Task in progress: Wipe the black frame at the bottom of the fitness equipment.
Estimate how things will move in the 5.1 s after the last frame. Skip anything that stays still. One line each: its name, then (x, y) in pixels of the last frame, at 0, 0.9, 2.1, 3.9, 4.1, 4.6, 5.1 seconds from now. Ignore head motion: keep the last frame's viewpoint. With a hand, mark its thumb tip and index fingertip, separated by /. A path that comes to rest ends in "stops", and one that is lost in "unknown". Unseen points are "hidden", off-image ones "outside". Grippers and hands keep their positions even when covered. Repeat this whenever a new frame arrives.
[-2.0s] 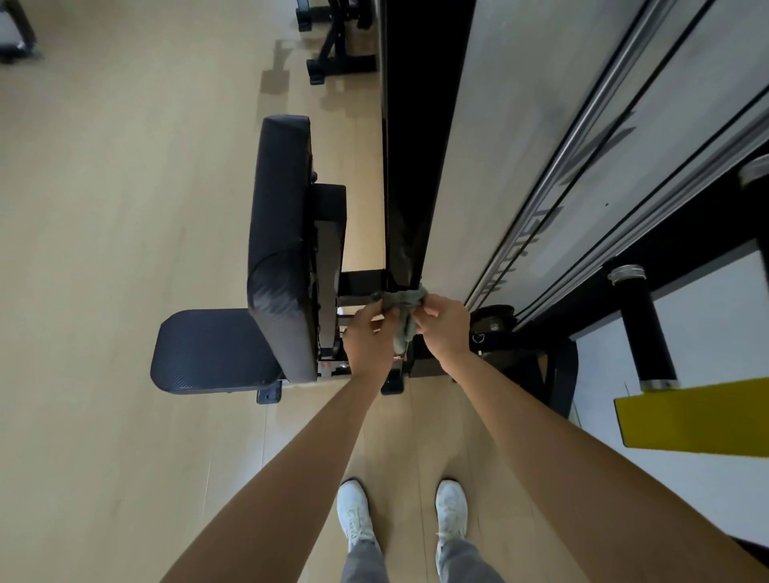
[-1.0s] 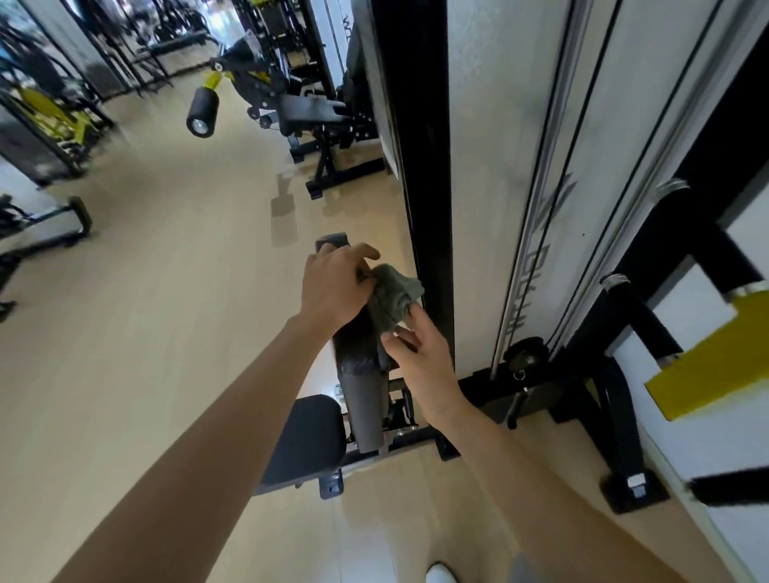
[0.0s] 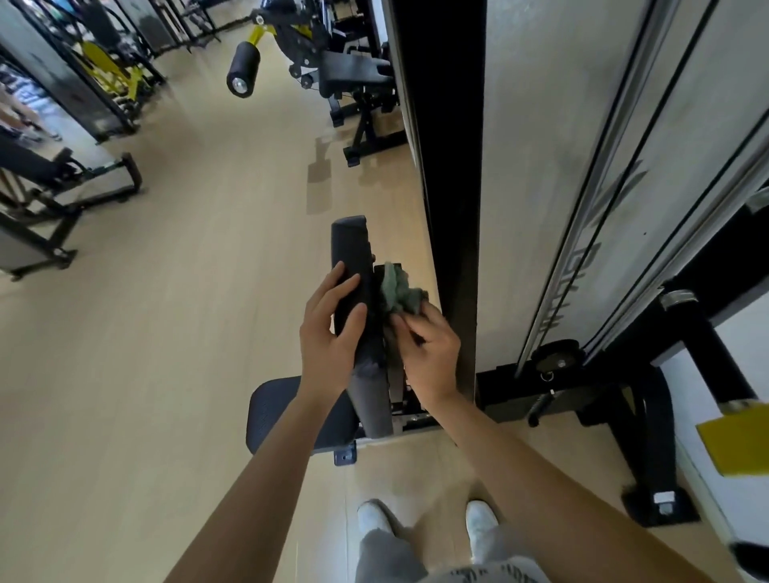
gray-green cleaning cloth: (400, 292) (403, 338) (430, 343) (431, 364) (431, 370) (414, 362) (431, 367)
right hand: (398, 314)/(392, 305) (398, 349)/(398, 349) (393, 383)/(411, 345) (441, 371)/(434, 366) (448, 372)/(438, 366) (422, 366)/(416, 364) (436, 356)/(426, 356)

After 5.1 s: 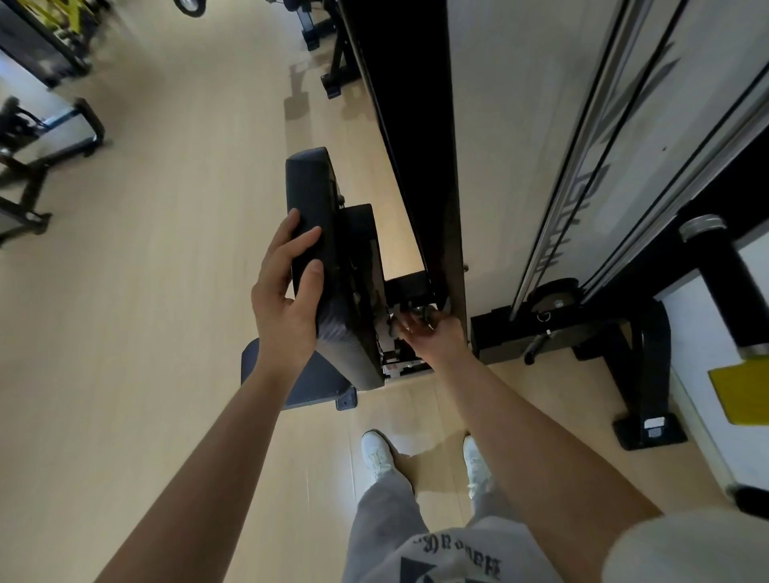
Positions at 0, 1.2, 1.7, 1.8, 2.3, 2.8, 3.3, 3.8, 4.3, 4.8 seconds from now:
gray-green cleaning cloth: (418, 317) (428, 296) (480, 415) (484, 419) (485, 361) (441, 243) (449, 285) (452, 325) (457, 348) (460, 363)
left hand: (314, 264)/(317, 234) (371, 346)/(372, 334) (476, 412)/(479, 401) (469, 407)/(470, 410) (456, 340)/(457, 339) (424, 244)/(406, 228) (442, 284)/(431, 287) (446, 325)/(440, 320) (450, 348)/(448, 344) (455, 364)/(454, 362)
right hand: (423, 306)/(413, 306) (458, 294)/(449, 287) (501, 402)/(506, 407) (505, 416)/(514, 415) (537, 330)/(535, 329) (465, 219)/(467, 192) (455, 284)/(464, 266) (456, 321)/(456, 313) (463, 355)/(464, 338) (465, 364)/(463, 353)

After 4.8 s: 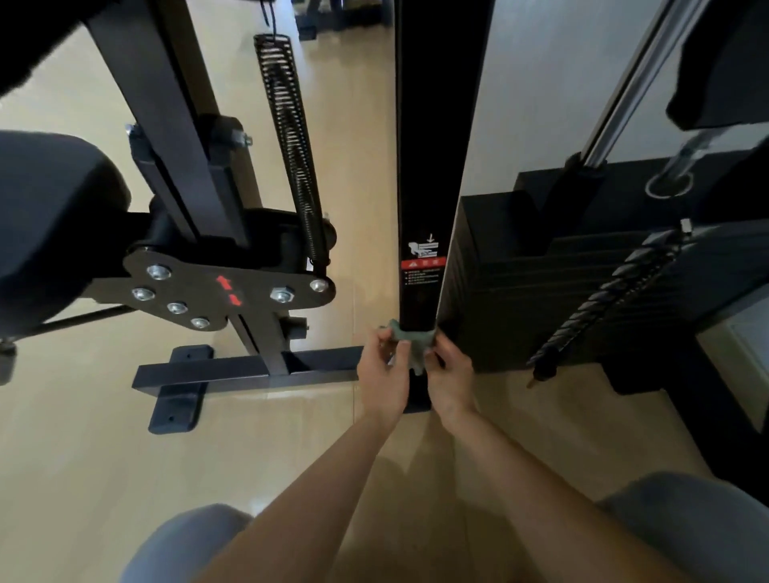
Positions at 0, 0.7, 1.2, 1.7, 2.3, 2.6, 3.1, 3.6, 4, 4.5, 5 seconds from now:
gray-green cleaning cloth: (415, 343) (413, 368) (361, 326) (214, 280) (263, 293) (201, 280) (234, 266) (194, 184) (227, 239) (189, 200) (188, 208)
left hand: (403, 343)/(403, 336) (403, 364)/(403, 363) (347, 331)/(348, 333) (183, 278)/(167, 270) (268, 309)/(249, 295) (209, 301)/(178, 271) (255, 302)/(227, 255) (235, 215)/(153, 141) (185, 223)/(135, 172) (156, 193)/(106, 132) (151, 191)/(116, 138)
right hand: (423, 350)/(423, 327) (421, 366)/(418, 357) (373, 329)/(371, 319) (253, 272)/(250, 271) (314, 289)/(306, 285) (246, 296)/(245, 267) (269, 279)/(257, 269) (272, 202)/(276, 192) (297, 238)/(298, 234) (223, 225)/(221, 152) (224, 235)/(228, 155)

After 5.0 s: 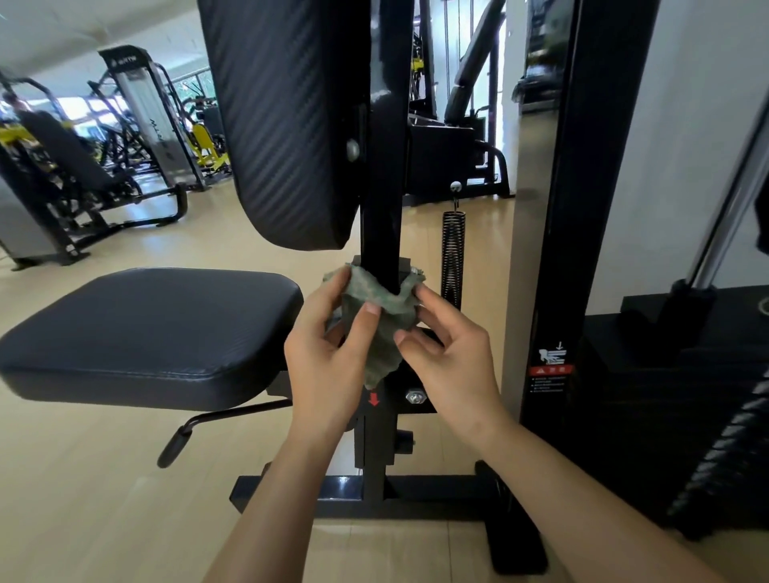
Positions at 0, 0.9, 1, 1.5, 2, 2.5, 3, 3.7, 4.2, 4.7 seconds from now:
gray-green cleaning cloth: (380, 315) (384, 356) (393, 379) (394, 187) (404, 175) (441, 415) (425, 492) (378, 442) (380, 460) (382, 453)
left hand: (365, 302)/(348, 271) (364, 349)/(378, 322) (362, 349)/(373, 320) (392, 359)/(352, 295) (397, 366)/(365, 308) (411, 408)/(404, 370) (400, 491)/(385, 500) (356, 432)/(354, 431) (366, 453)/(354, 445) (364, 443)/(353, 433)
right hand: (399, 336)/(409, 281) (381, 368)/(380, 321) (398, 361)/(392, 329) (397, 223)/(394, 180) (420, 197)/(410, 154) (437, 405)/(437, 389) (442, 487)/(435, 471) (404, 420)/(403, 409) (394, 448)/(396, 442) (396, 442)/(400, 438)

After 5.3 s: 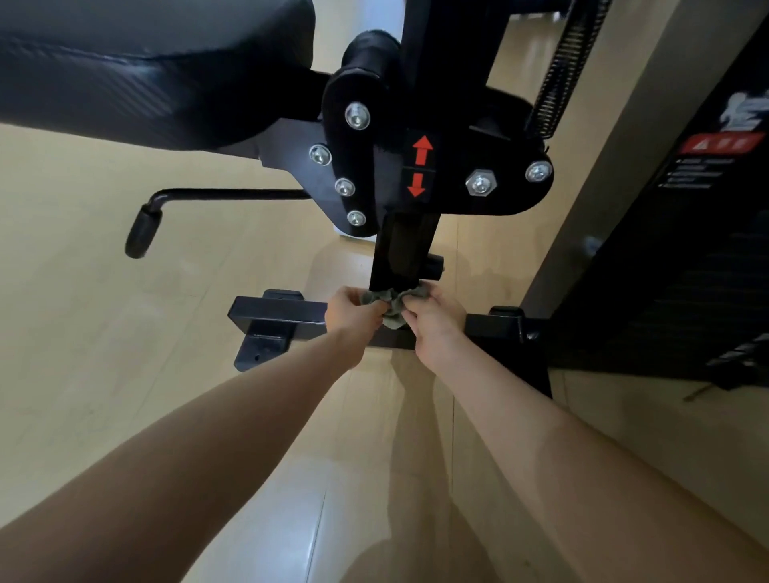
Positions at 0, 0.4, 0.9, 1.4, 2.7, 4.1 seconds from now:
gray-green cleaning cloth: (394, 304) (386, 326) (425, 357) (473, 337) (354, 311) (316, 314)
left hand: (383, 305)/(370, 299) (386, 324)/(375, 314) (427, 336)/(422, 337) (468, 315)/(468, 327) (350, 307)/(349, 293) (337, 323)/(341, 319)
right hand: (402, 301)/(413, 283) (391, 340)/(394, 316) (439, 356)/(434, 347) (490, 323)/(489, 325) (388, 261)/(425, 232) (389, 261)/(423, 243)

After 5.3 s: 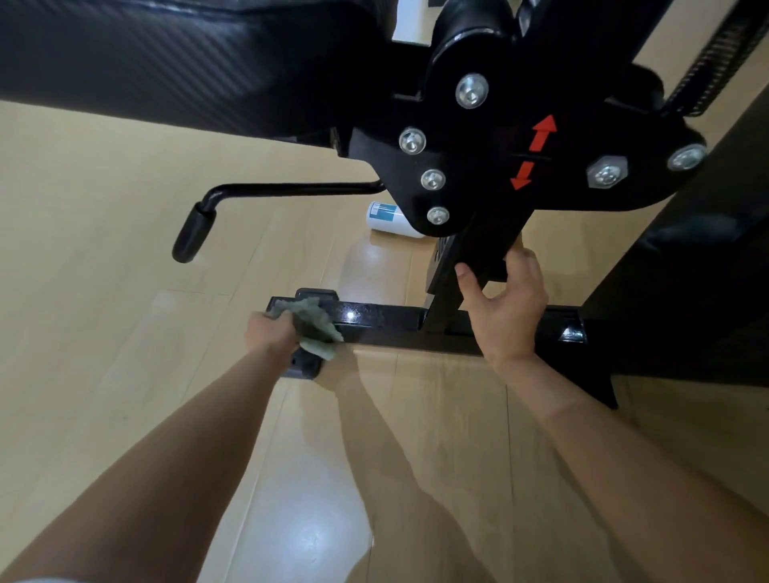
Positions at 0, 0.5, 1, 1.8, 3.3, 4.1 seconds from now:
gray-green cleaning cloth: (310, 325) (360, 344) (371, 342) (372, 346) (505, 322) (541, 324)
left hand: (286, 317)/(282, 325) (366, 322)/(364, 329) (360, 326)/(361, 328) (372, 336)/(370, 343) (449, 308)/(430, 299) (448, 311)/(432, 304)
right hand: (461, 265)/(494, 245) (462, 267)/(496, 240) (474, 271)/(497, 232) (470, 275)/(489, 237) (491, 357)/(486, 318) (530, 361)/(522, 317)

